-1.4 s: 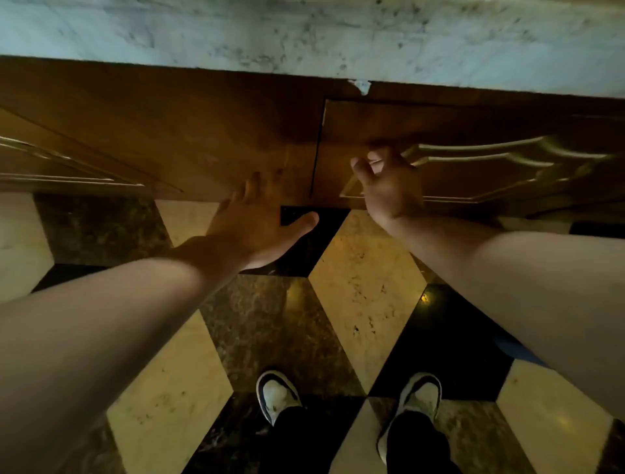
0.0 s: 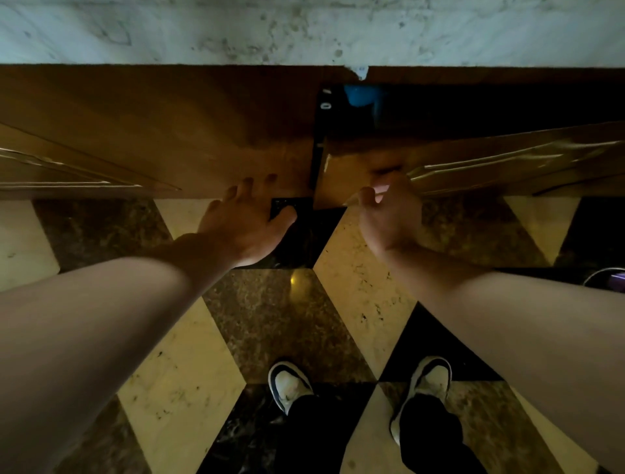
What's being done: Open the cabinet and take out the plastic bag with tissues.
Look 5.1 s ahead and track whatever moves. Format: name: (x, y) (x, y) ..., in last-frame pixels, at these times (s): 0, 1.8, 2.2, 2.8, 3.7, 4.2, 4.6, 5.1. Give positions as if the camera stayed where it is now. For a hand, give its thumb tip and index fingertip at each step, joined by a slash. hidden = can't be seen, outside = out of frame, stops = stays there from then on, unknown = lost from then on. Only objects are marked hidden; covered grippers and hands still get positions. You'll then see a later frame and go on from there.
wooden cabinet door with gold trim: (469, 168) (443, 215) (444, 213) (470, 206) (498, 169) (486, 149) stops
clear plastic zip bag: hidden (473, 117) (453, 128) (430, 142) (273, 197) (245, 208) (242, 216) (253, 229)
stack of white tissues: hidden hidden hidden (412, 139) (254, 212) (239, 223) (237, 232) (250, 241)
right hand: (367, 185)/(371, 185) (431, 247)/(440, 237) (432, 245)/(440, 238) (433, 239)/(441, 239) (412, 177)/(402, 167) (395, 127)/(403, 103) (396, 137)/(412, 90) (389, 138)/(396, 103)

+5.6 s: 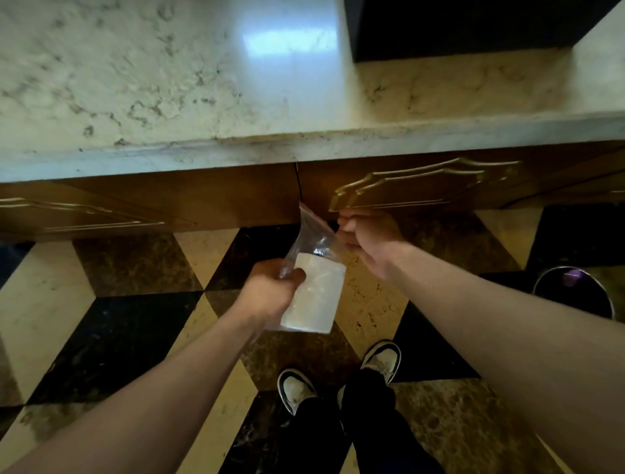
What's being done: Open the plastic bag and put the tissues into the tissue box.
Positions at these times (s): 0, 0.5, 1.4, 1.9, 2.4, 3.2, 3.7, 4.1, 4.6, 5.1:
clear plastic zip bag: (312, 274) (382, 269) outside outside outside outside outside outside outside outside
stack of white tissues: (314, 292) (383, 308) outside outside outside outside outside outside outside outside
left hand: (300, 268)/(301, 270) (361, 241)/(374, 265) outside outside outside outside outside outside outside outside
right hand: (349, 225)/(337, 212) (423, 182)/(416, 193) outside outside outside outside outside outside outside outside

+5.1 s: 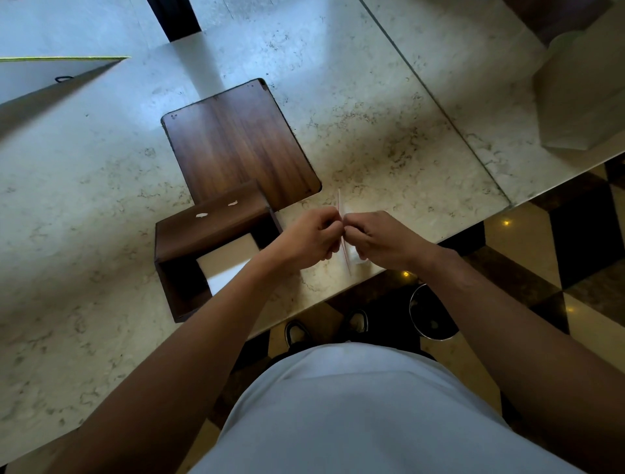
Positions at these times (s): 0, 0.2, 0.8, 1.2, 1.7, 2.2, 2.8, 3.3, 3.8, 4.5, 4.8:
clear plastic zip bag: (346, 244) (346, 233) (349, 226) (353, 221) (349, 227) (352, 235) (360, 223) (340, 223) (339, 222) (312, 232) (304, 253)
stack of white tissues: (353, 255) (352, 251) (349, 242) (349, 229) (341, 231) (345, 235) (363, 221) (357, 222) (365, 213) (397, 192) (356, 189)
left hand: (340, 220)/(341, 236) (340, 218)/(339, 232) (339, 213)/(335, 232) (340, 200)/(341, 233) (327, 239)/(320, 234) (334, 243)/(320, 231) (322, 200)/(327, 221) (316, 213)/(327, 226) (312, 223)/(315, 233) (285, 236)/(285, 235) (279, 253)/(270, 250)
right hand: (346, 227)/(347, 244) (352, 221)/(358, 239) (362, 208)/(369, 204) (367, 218)/(359, 212) (368, 224)/(368, 229) (353, 233)/(367, 239) (379, 220)/(376, 223) (374, 219)/(368, 217) (386, 209)/(384, 209) (413, 189)/(409, 191) (370, 187)/(365, 185)

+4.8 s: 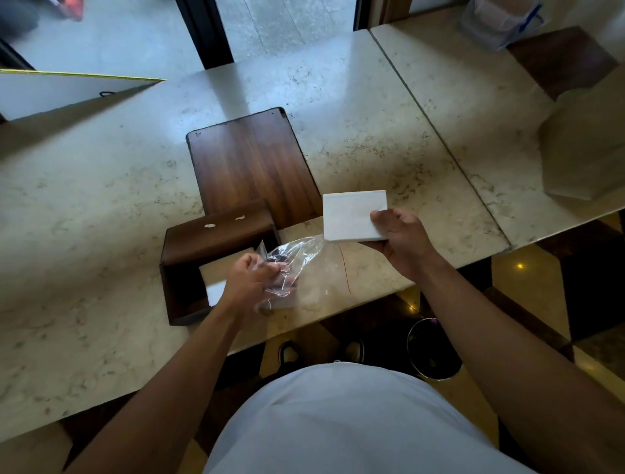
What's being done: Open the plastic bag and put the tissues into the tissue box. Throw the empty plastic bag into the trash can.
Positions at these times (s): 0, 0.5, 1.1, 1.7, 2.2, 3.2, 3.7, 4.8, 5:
clear plastic zip bag: (301, 272) (263, 317) (224, 345) (225, 349) (227, 345) (220, 336) (203, 290) (243, 322) (289, 321)
stack of white tissues: (354, 216) (272, 242) (229, 266) (210, 272) (227, 274) stops
left hand: (276, 269)/(269, 265) (236, 317)/(236, 307) (196, 344)/(204, 334) (200, 351)/(204, 348) (201, 345)/(206, 341) (186, 322)/(199, 310) (168, 295)/(179, 282) (241, 269)/(252, 272) (287, 270)/(295, 276)
right hand: (368, 215)/(364, 212) (287, 235)/(283, 232) (240, 252)/(241, 250) (221, 265)/(218, 264) (239, 262)/(244, 269) (238, 253)/(240, 261) (230, 250)/(229, 258) (259, 264)/(257, 262) (310, 279)/(311, 275)

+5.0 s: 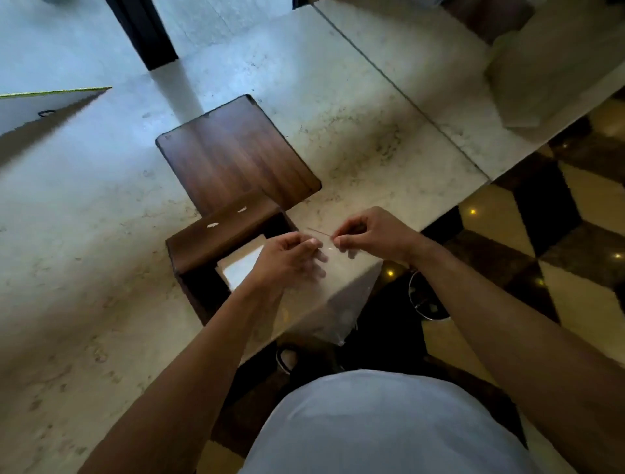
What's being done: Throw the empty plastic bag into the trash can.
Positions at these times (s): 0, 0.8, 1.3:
clear plastic zip bag: (330, 288) (505, 278) (498, 292)
left hand: (316, 241)/(324, 246) (486, 268)/(484, 278) (468, 282)/(482, 284)
right hand: (341, 244)/(339, 240) (536, 270)/(528, 266) (516, 306)/(516, 296)

